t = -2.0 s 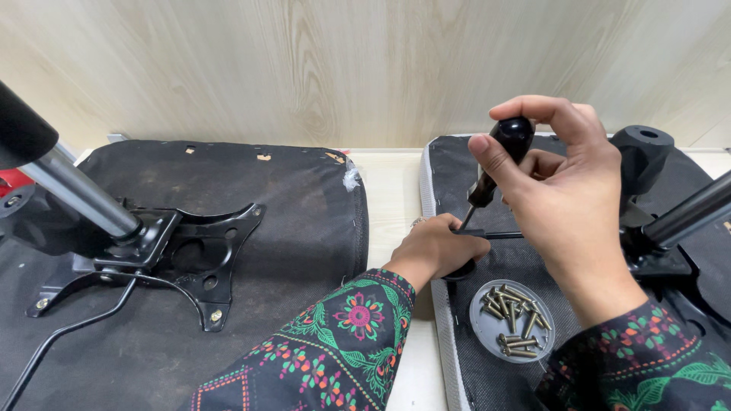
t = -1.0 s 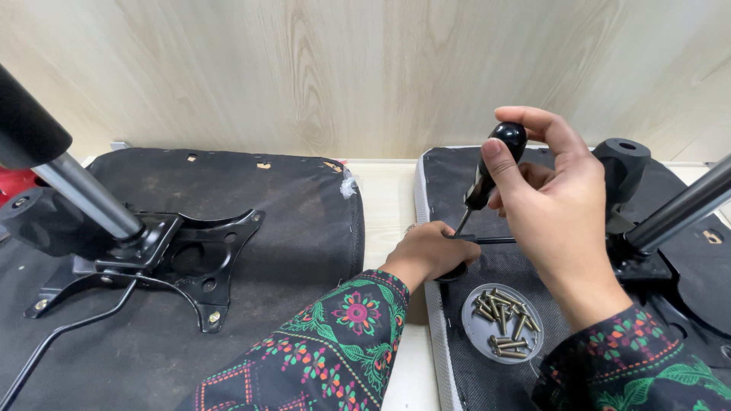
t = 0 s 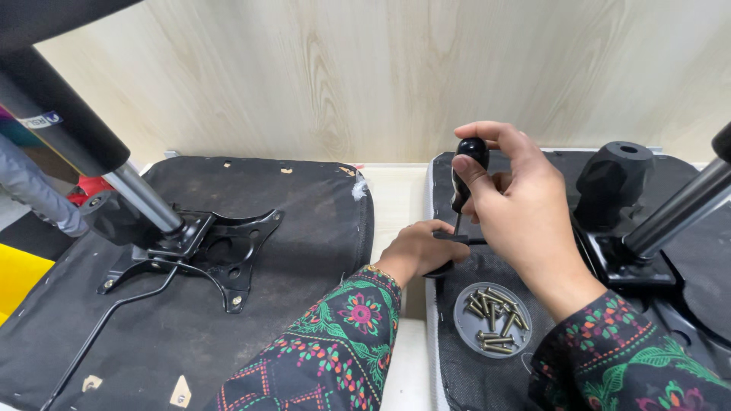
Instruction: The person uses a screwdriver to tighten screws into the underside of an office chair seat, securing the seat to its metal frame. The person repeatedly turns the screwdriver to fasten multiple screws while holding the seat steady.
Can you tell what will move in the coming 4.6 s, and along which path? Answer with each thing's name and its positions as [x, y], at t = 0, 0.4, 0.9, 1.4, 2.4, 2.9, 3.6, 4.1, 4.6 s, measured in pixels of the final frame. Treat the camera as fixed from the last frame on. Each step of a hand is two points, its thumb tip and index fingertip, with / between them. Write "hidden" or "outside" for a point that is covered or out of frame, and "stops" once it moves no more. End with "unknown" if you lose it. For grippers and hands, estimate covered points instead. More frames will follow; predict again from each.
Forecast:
black-handled screwdriver: [464, 185] [489, 191] [481, 195] [458, 187] [482, 194] [464, 194] [465, 184] [456, 190] [458, 196]
left hand: [467, 256]/[450, 234] [466, 253]/[449, 241] [472, 253]/[467, 249] [471, 257]/[460, 252] [474, 253]/[453, 232] [472, 253]/[458, 250] [471, 254]/[460, 228] [472, 253]/[460, 234] [471, 254]/[465, 235]
right hand: [456, 163]/[464, 137] [483, 165]/[497, 144] [467, 182]/[479, 155] [434, 166]/[452, 139] [481, 167]/[503, 142] [459, 170]/[480, 142] [464, 165]/[480, 132] [451, 169]/[469, 141] [452, 177]/[472, 145]

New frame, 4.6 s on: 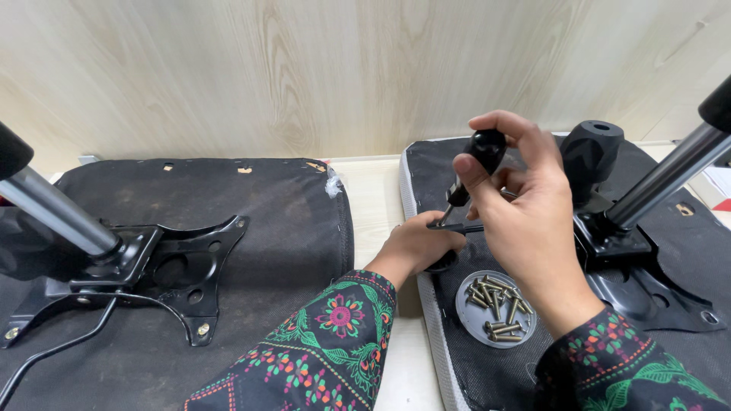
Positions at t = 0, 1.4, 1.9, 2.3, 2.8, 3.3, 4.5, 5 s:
black-handled screwdriver: [466, 180] [465, 180] [481, 172] [468, 182] [474, 180] [472, 183] [481, 168] [474, 158]
left hand: [463, 243]/[449, 224] [464, 243]/[441, 235] [463, 243]/[445, 239] [464, 243]/[448, 226] [465, 244]/[442, 228] [463, 243]/[444, 226] [435, 212]/[447, 204] [436, 222]/[442, 227]
right hand: [460, 159]/[477, 122] [460, 167]/[463, 128] [484, 152]/[497, 110] [465, 168]/[466, 129] [477, 158]/[481, 126] [463, 158]/[468, 127] [470, 148]/[490, 109] [471, 136]/[488, 93]

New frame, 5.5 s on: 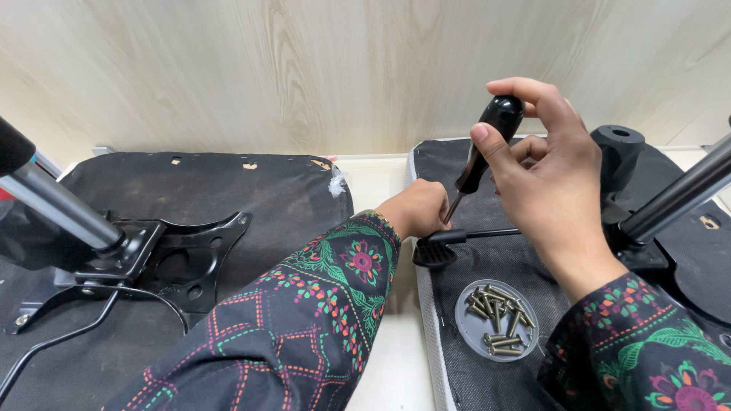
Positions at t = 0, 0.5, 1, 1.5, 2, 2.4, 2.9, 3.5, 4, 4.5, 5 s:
black-handled screwdriver: [479, 160] [478, 160] [460, 169] [467, 173] [470, 172] [471, 171] [463, 165] [465, 159] [457, 155] [448, 156] [446, 162]
small metal screw: hidden hidden hidden hidden hidden [441, 235] [442, 228] [456, 222] [432, 219] [431, 220] [431, 226]
left hand: [447, 229]/[437, 222] [426, 230]/[405, 238] [423, 228]/[426, 249] [422, 223]/[423, 242] [430, 225]/[422, 249] [474, 244]/[434, 275] [459, 258]/[422, 259] [455, 262]/[428, 267] [452, 258]/[427, 266] [450, 265]/[394, 246] [454, 256]/[400, 239]
right hand: [476, 131]/[496, 90] [479, 114]/[502, 84] [452, 135]/[463, 100] [464, 133]/[475, 107] [470, 136]/[479, 109] [470, 135]/[483, 105] [456, 131]/[466, 106] [455, 131]/[461, 101] [445, 115]/[466, 94] [444, 123]/[449, 100] [440, 124]/[445, 100]

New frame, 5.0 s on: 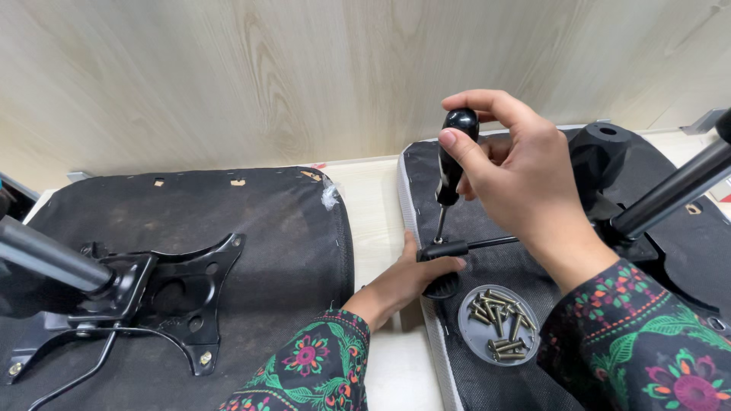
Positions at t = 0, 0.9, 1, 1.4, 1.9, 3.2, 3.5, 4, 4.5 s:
black-handled screwdriver: [450, 174] [448, 184] [446, 182] [444, 189] [447, 182] [475, 191] [470, 182] stops
small metal screw: [439, 241] [436, 243] [437, 245] [439, 246] [436, 244] [481, 252] [479, 249] [472, 246] [455, 248]
left hand: [460, 262]/[402, 242] [458, 266]/[409, 249] [460, 266]/[419, 250] [459, 262]/[428, 248] [460, 263]/[445, 246] [457, 266]/[417, 220] [460, 262]/[442, 238] stops
right hand: [442, 135]/[445, 108] [433, 151]/[437, 127] [432, 149]/[431, 124] [417, 152]/[430, 130] [435, 146]/[442, 127] [450, 160]/[452, 131] [452, 150]/[452, 119] [465, 146]/[459, 112] [454, 138]/[456, 113]

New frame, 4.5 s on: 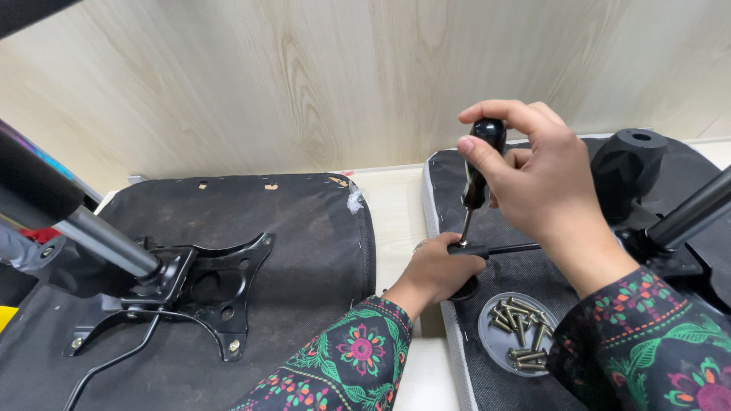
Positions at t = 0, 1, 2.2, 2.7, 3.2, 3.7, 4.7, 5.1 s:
right hand: [462, 142]/[464, 120] [457, 137]/[469, 125] [442, 150]/[456, 139] [441, 152]/[454, 137] [475, 128]/[486, 113] [475, 130]/[485, 113] [484, 136]/[483, 111] [469, 140]/[468, 119]

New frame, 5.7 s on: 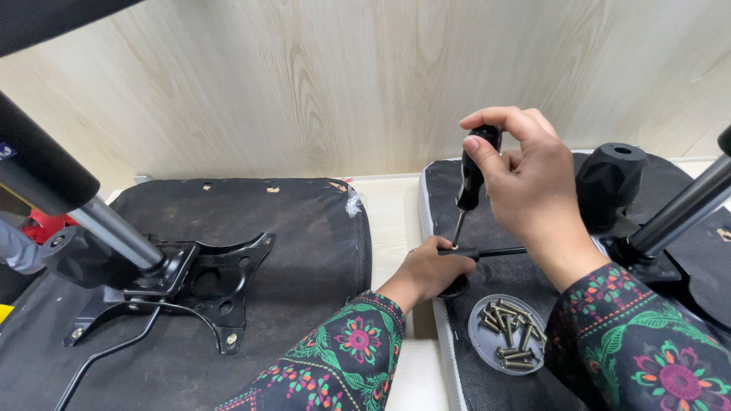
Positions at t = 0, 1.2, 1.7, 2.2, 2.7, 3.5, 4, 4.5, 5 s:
right hand: [467, 140]/[469, 124] [457, 149]/[464, 129] [461, 148]/[470, 128] [454, 150]/[468, 127] [437, 161]/[459, 131] [447, 161]/[461, 130] [444, 157]/[454, 133] [452, 150]/[458, 133] [448, 149]/[450, 129]

